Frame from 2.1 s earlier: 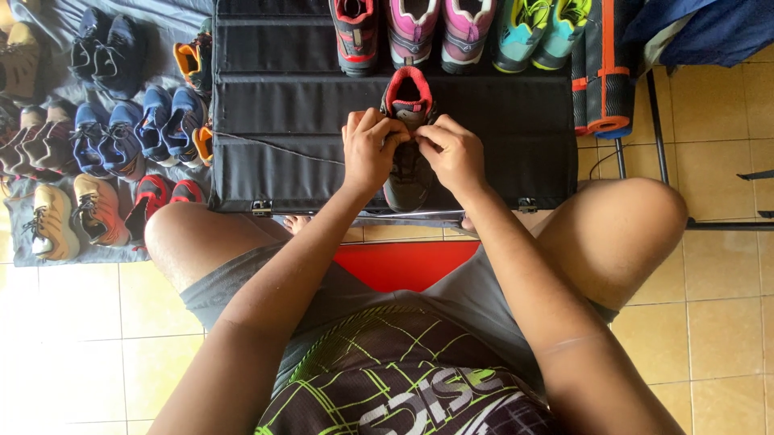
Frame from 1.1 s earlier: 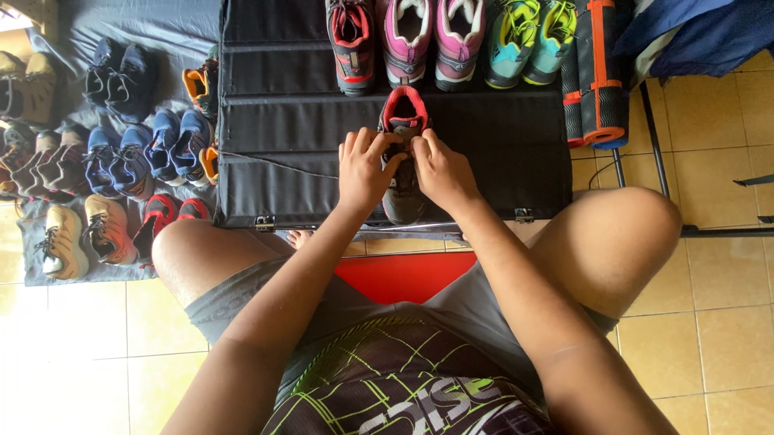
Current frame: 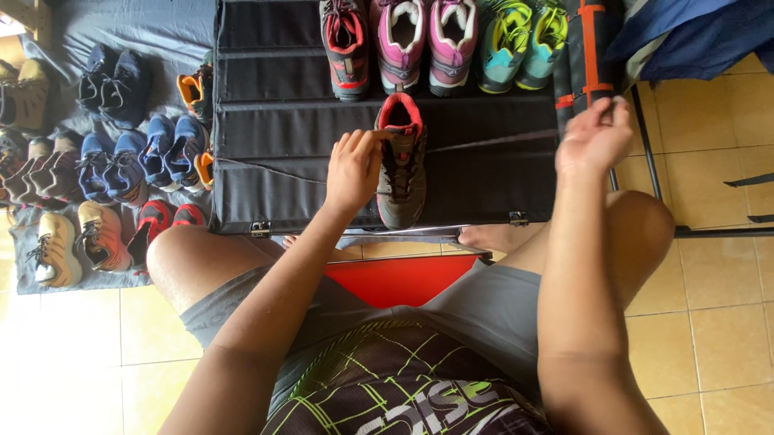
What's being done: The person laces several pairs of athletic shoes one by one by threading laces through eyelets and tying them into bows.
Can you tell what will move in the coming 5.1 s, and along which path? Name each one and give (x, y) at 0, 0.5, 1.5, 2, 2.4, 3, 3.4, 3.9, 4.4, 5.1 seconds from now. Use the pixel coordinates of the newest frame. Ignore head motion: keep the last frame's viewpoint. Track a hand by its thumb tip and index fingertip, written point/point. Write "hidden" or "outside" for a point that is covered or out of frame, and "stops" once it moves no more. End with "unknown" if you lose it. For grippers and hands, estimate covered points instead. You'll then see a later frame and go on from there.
dark gray shoelace: (423, 153) (401, 175) (401, 170) (409, 171) (408, 170) (410, 169) (409, 170) (396, 174) (398, 178) (389, 177)
left hand: (379, 147)/(388, 138) (400, 145)/(400, 125) (379, 144)/(384, 143) (410, 150)/(406, 152) (412, 150)/(406, 149) (420, 153)/(411, 150) (412, 150)/(410, 148) (380, 136)/(384, 138) (411, 139)/(411, 137) (390, 152)/(388, 156)
right hand: (623, 100)/(613, 99) (419, 162)/(421, 160) (476, 124)/(476, 121) (428, 149)/(426, 144) (425, 148)/(426, 146) (424, 147)/(423, 144) (427, 146)/(427, 139) (437, 155)/(415, 125) (433, 159)/(413, 124) (408, 173)/(399, 129)

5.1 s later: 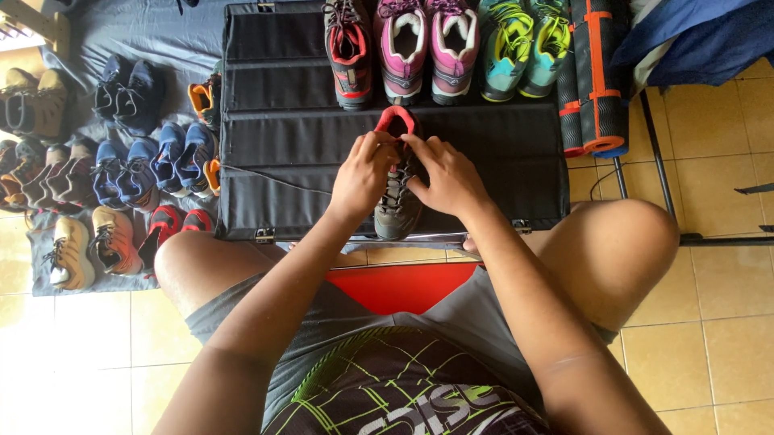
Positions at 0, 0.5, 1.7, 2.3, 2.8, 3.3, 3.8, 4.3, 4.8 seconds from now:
dark gray shoelace: (394, 184) (370, 167) (384, 180) (390, 177) (397, 187) (395, 189) (398, 189) (396, 184) (386, 186)
left hand: (394, 160)/(392, 163) (256, 113)/(259, 118) (375, 159)/(376, 173) (376, 142)/(368, 148) (387, 154)/(378, 148) (428, 213)/(420, 216) (432, 234)/(422, 236) (395, 120)/(382, 65) (375, 202)/(370, 204)
right hand: (413, 180)/(403, 137) (430, 168)/(415, 132) (416, 156)/(408, 132) (420, 161)/(410, 138) (418, 161)/(410, 138) (413, 161)/(404, 134) (414, 160)/(407, 134) (414, 168)/(410, 135) (411, 193)/(421, 183)

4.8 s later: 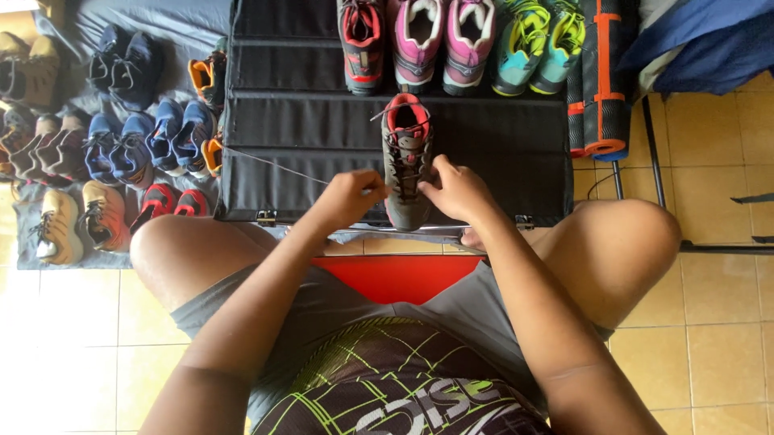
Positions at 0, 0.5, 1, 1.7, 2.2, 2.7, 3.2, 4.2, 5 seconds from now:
gray shoe with red lining: (406, 162) (406, 161) (406, 161) (406, 161) (394, 159) stops
dark gray shoelace: (397, 176) (412, 168) (403, 181) (407, 171) (385, 170) (378, 172) (382, 178) (386, 188) (390, 178)
left hand: (385, 193)/(380, 194) (358, 158)/(365, 166) (313, 132)/(310, 145) (349, 174)/(360, 157) (365, 175)/(377, 170) (359, 173)/(360, 175) (367, 190)/(367, 181) (381, 192)/(377, 187) (396, 192)/(375, 182)
right hand: (421, 186)/(431, 176) (477, 155)/(474, 157) (479, 216)/(488, 218) (427, 191)/(438, 169) (401, 185)/(414, 144) (424, 183)/(428, 180) (393, 201)/(393, 200) (393, 193)/(388, 188) (397, 192)/(397, 189)

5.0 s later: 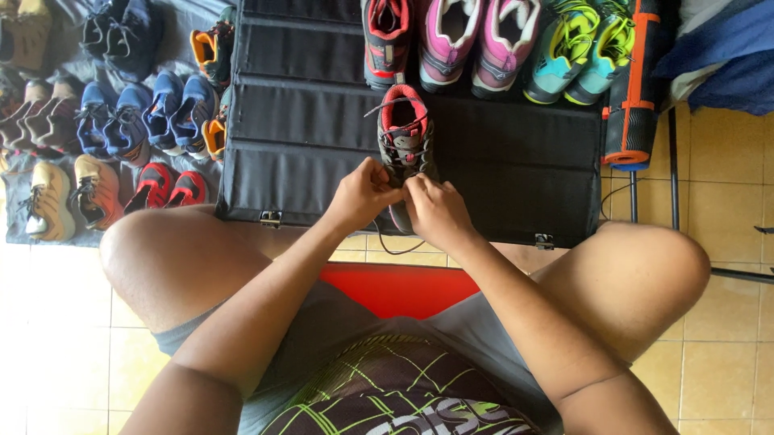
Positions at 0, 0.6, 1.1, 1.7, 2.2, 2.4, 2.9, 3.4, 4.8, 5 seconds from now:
dark gray shoelace: (402, 182) (407, 181) (438, 176) (408, 180) (419, 171) (412, 174) (431, 174) stops
left hand: (406, 195)/(384, 183) (411, 210)/(383, 184) (413, 209)/(384, 182) (410, 195)/(382, 179) (408, 195)/(382, 178) (411, 196)/(384, 175) (422, 231)/(402, 181) (421, 224)/(405, 170) (417, 176)/(418, 172) (419, 177)/(418, 172)
right hand: (408, 196)/(408, 192) (428, 186)/(427, 181) (577, 116)/(577, 118) (428, 187)/(432, 188) (504, 172)/(504, 169) (423, 202)/(428, 188) (487, 160)/(484, 159) (498, 167)/(494, 169) (434, 179)/(437, 175) (433, 179)/(436, 175)

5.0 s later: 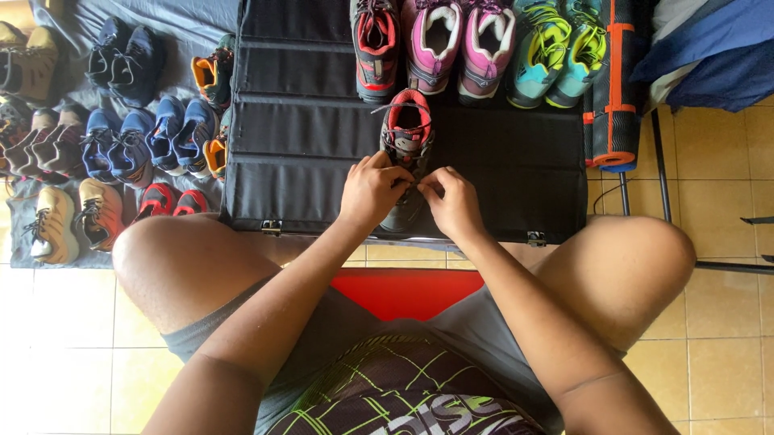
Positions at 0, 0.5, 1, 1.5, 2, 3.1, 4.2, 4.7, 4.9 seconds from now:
dark gray shoelace: (412, 179) (414, 177) (412, 177) (411, 176) (410, 173) (398, 165) (403, 175) stops
left hand: (407, 185)/(405, 181) (410, 186)/(407, 182) (411, 184)/(409, 182) (409, 186)/(408, 183) (411, 184)/(408, 182) (372, 163)/(377, 159) (400, 193)/(399, 187) (402, 183)/(403, 177) (399, 184)/(403, 182)

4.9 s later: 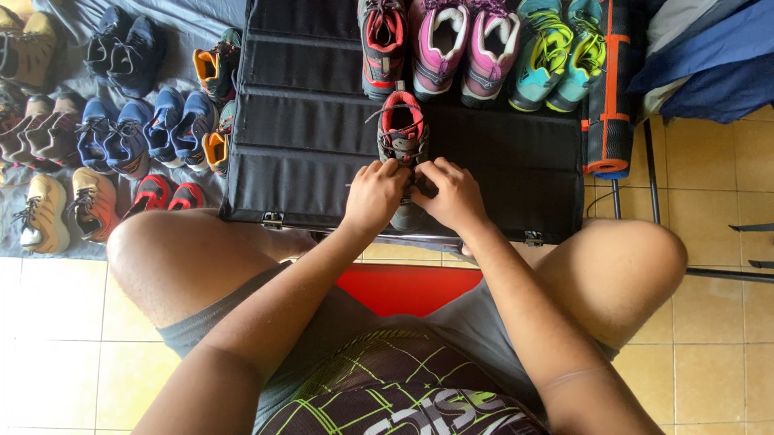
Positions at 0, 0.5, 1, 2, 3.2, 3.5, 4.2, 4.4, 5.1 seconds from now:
dark gray shoelace: (403, 172) (378, 162) (377, 161) (392, 172) (391, 167) (381, 167) (390, 166) (396, 165) (404, 165)
left hand: (400, 181)/(404, 178) (314, 141)/(312, 139) (307, 150)/(301, 142) (388, 192)/(385, 184) (375, 168)/(370, 161) (398, 185)/(376, 153) (399, 184)/(383, 176) stops
right hand: (412, 188)/(416, 176) (415, 192)/(419, 178) (412, 193)/(416, 178) (414, 182)/(415, 165) (416, 171)/(412, 165) (395, 168)/(384, 159) (411, 166)/(399, 154) (417, 163)/(415, 159) (431, 152)/(430, 152)

